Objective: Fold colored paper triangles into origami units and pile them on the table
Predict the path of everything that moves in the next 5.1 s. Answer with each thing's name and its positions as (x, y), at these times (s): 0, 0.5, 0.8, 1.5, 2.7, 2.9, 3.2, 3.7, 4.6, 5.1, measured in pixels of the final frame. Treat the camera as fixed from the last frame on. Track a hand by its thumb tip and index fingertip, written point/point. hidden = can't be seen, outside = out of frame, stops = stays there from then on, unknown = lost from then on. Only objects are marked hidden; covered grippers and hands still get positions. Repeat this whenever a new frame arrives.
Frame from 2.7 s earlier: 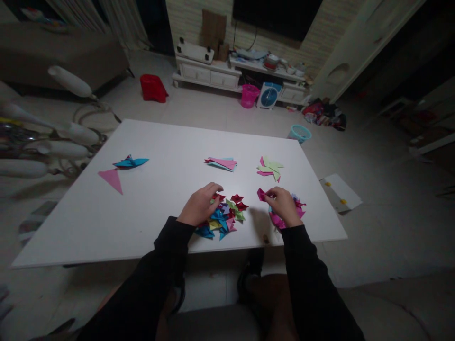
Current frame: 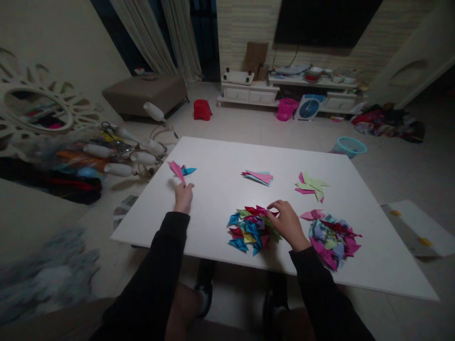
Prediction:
pink paper airplane: (177, 171) (263, 182) (287, 191) (283, 190) (279, 186) (278, 186) (273, 186) (282, 189) stops
left hand: (193, 185)/(193, 184) (260, 206)/(257, 202) (273, 214)/(265, 211) (270, 212)/(268, 208) (273, 208)/(265, 203) (271, 207)/(262, 202) (271, 208)/(270, 201) (273, 207)/(265, 203) (275, 211)/(272, 206) (276, 211)/(272, 206)
right hand: (268, 210)/(267, 211) (270, 210)/(269, 208) (277, 202)/(278, 200) (274, 202)/(276, 205) stops

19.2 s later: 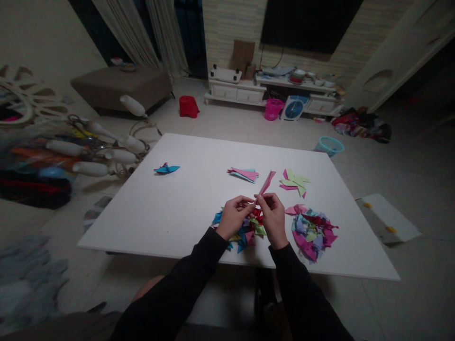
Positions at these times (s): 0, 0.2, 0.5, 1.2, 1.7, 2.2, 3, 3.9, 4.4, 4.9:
right hand: (259, 195)/(260, 199) (259, 195)/(260, 200) (260, 195)/(260, 199) (259, 195)/(260, 199) (259, 196)/(259, 199) (259, 195)/(260, 199) (259, 195)/(259, 199) (262, 196)/(261, 201) (267, 194)/(265, 201) (269, 194)/(267, 200)

